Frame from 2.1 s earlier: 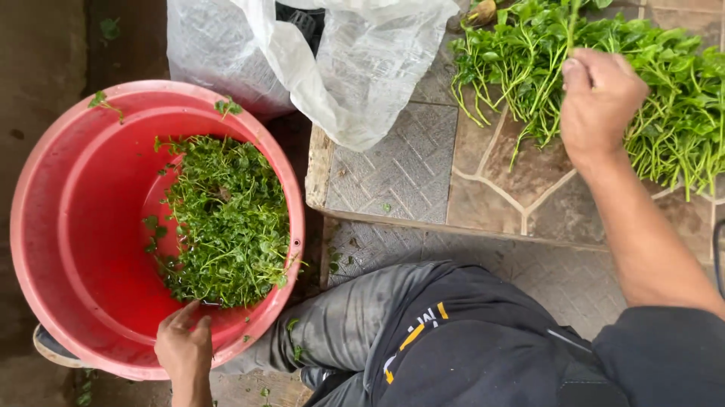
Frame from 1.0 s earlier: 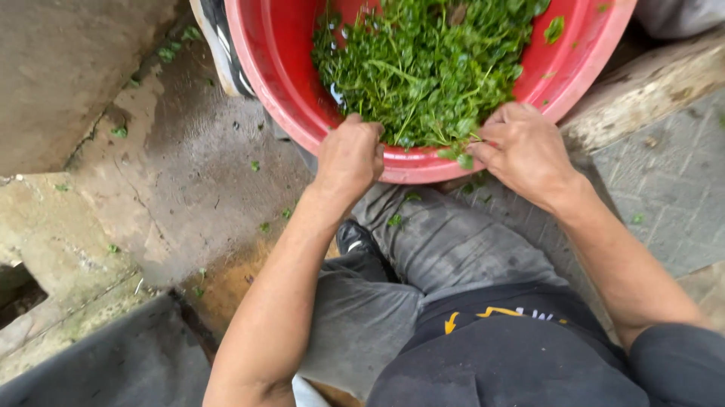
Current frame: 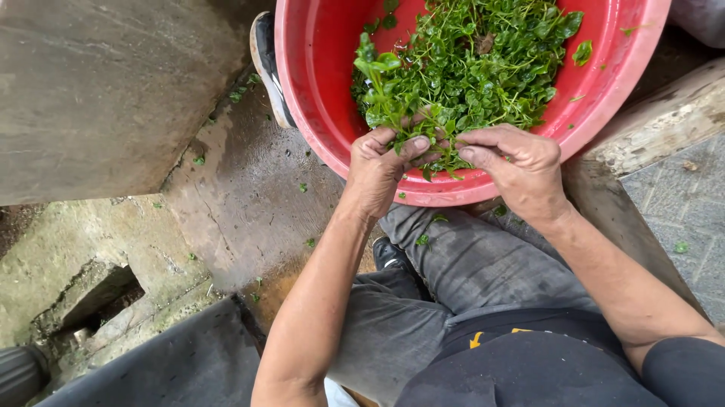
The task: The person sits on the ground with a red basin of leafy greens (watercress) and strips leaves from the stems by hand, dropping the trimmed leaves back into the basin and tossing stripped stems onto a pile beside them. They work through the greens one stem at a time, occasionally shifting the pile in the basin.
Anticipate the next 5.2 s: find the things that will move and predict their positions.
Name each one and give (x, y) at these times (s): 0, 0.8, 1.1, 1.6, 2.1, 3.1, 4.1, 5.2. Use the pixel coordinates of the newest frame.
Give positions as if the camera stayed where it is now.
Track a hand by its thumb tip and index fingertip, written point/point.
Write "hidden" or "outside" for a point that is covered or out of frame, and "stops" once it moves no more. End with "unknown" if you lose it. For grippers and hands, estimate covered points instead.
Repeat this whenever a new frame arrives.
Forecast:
watercress sprig: (394, 107) (431, 120) (440, 111) (452, 116) (448, 109) (436, 114) (438, 112) hidden
left hand: (425, 139)/(426, 111) (438, 137)/(442, 131) (443, 139)/(447, 134) (449, 146)/(448, 133) (446, 142)/(436, 125) (421, 124)/(425, 118) (438, 137)/(442, 128) (421, 120)/(409, 128)
right hand: (468, 154)/(469, 130) (459, 156)/(464, 141) (467, 144)/(470, 128) (473, 122)/(472, 101) (470, 126)/(466, 113) (462, 155)/(465, 138) (472, 166)/(475, 136) outside

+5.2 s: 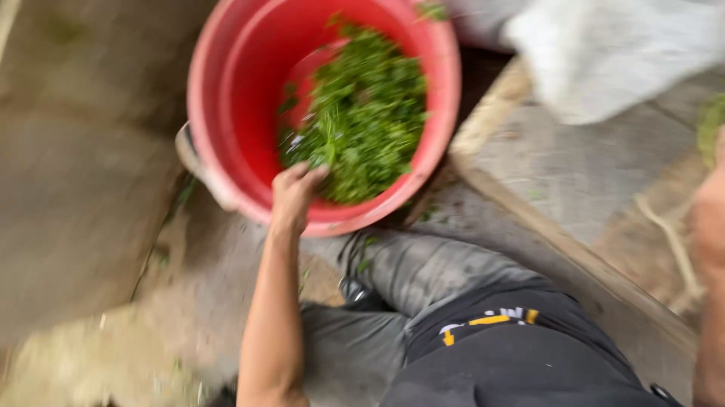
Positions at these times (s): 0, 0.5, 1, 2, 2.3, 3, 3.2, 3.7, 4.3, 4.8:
watercress sprig: (330, 141) (296, 168) (304, 167) (324, 174) (320, 170) (248, 153) (269, 150) (301, 154) (311, 148) (300, 148)
left hand: (323, 170)/(316, 179) (285, 196)/(299, 182) (287, 178)/(270, 162) (330, 187)/(329, 180) (325, 181)/(322, 176) (265, 161)/(261, 151) (285, 160)/(274, 141) (320, 169)/(305, 145) (335, 167)/(303, 142) (311, 158)/(291, 147)
right hand: (697, 150)/(702, 140) (336, 210)/(326, 177) (353, 186)/(348, 179) (340, 187)/(336, 173) (339, 195)/(332, 180) (371, 175)/(365, 160) (378, 129)/(362, 110) (335, 179)/(326, 170) (350, 178)/(350, 170) (358, 160)/(349, 142)

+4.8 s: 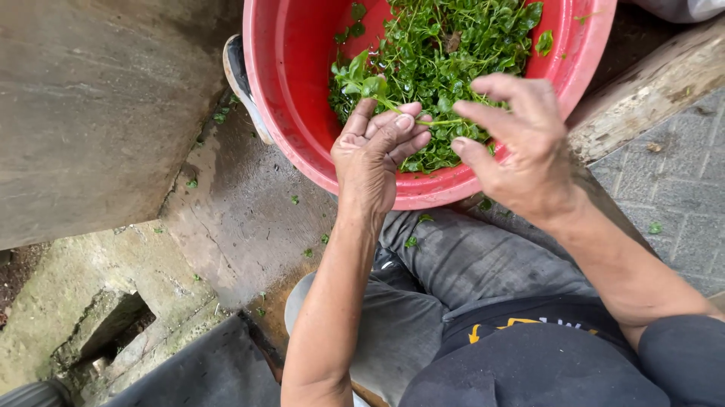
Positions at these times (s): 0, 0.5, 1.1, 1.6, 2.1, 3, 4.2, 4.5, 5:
watercress sprig: (385, 99) (393, 106) outside outside hidden hidden hidden hidden hidden
watercress sprig: hidden hidden hidden hidden hidden (395, 86) (370, 79) (364, 76) (401, 74)
left hand: (402, 118)/(370, 94) (408, 122)/(381, 84) (435, 133)/(397, 108) (418, 149)/(420, 127) (334, 130)/(324, 115) (331, 141)/(320, 136) (388, 128)/(393, 118) (377, 121)/(381, 115) (398, 126)/(400, 117)
right hand: (465, 135)/(462, 111) (466, 137)/(467, 135) (474, 157)/(500, 118) outside outside (416, 80)/(402, 79) (408, 114)/(407, 95) (399, 136)/(394, 128) (413, 113)/(410, 89)

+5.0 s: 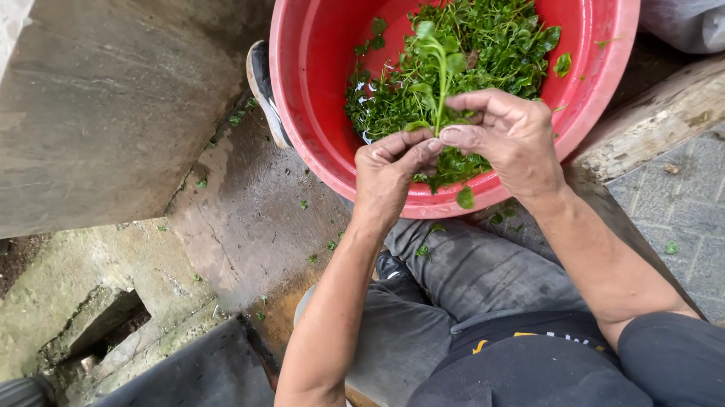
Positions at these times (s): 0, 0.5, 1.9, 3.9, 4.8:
watercress sprig: (439, 93) (424, 98) (440, 96) hidden hidden
left hand: (431, 143)/(433, 134) (431, 145)/(430, 135) (444, 142)/(441, 130) (333, 136)/(335, 126) (415, 177)/(419, 168)
right hand: (452, 132)/(450, 108) (448, 145)/(442, 141) (458, 130)/(454, 120) unknown

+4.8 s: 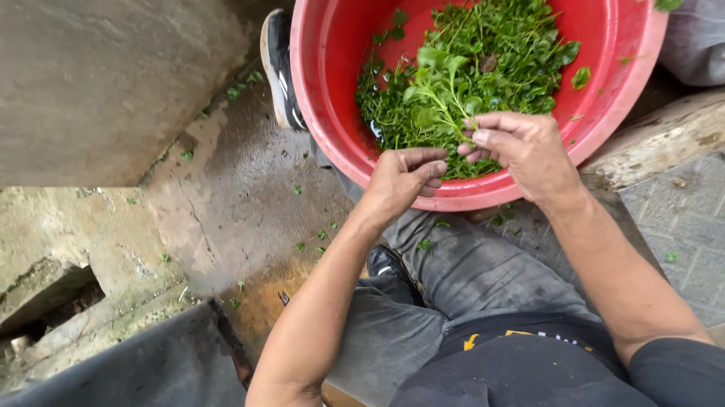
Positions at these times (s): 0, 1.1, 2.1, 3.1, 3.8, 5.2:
watercress sprig: (442, 96) (472, 90) (467, 105) (471, 116) (411, 94) (650, 146)
left hand: (441, 167)/(444, 159) (446, 131)/(443, 122) (428, 126)/(431, 125) (460, 149)/(462, 138) (416, 123)/(418, 116) (470, 165)/(472, 149)
right hand: (477, 133)/(467, 126) (470, 153)/(479, 137) (488, 157)/(481, 158) (479, 141)/(478, 128) (484, 179)/(475, 163) (708, 226)/(715, 223)

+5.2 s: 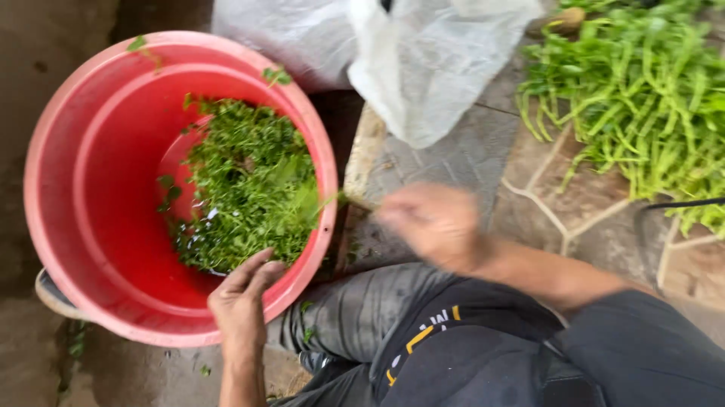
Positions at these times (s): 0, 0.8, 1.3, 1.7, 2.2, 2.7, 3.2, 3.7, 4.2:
left hand: (270, 266)/(266, 251) (172, 267)/(173, 260) (181, 233)/(174, 220) (158, 250)/(151, 235) (138, 248)/(129, 235) (108, 258)/(88, 247) (99, 278)/(90, 261) (47, 343)/(41, 321) (19, 399)/outside
right hand: (389, 212)/(391, 206) (379, 201)/(371, 188) outside outside outside outside outside outside outside

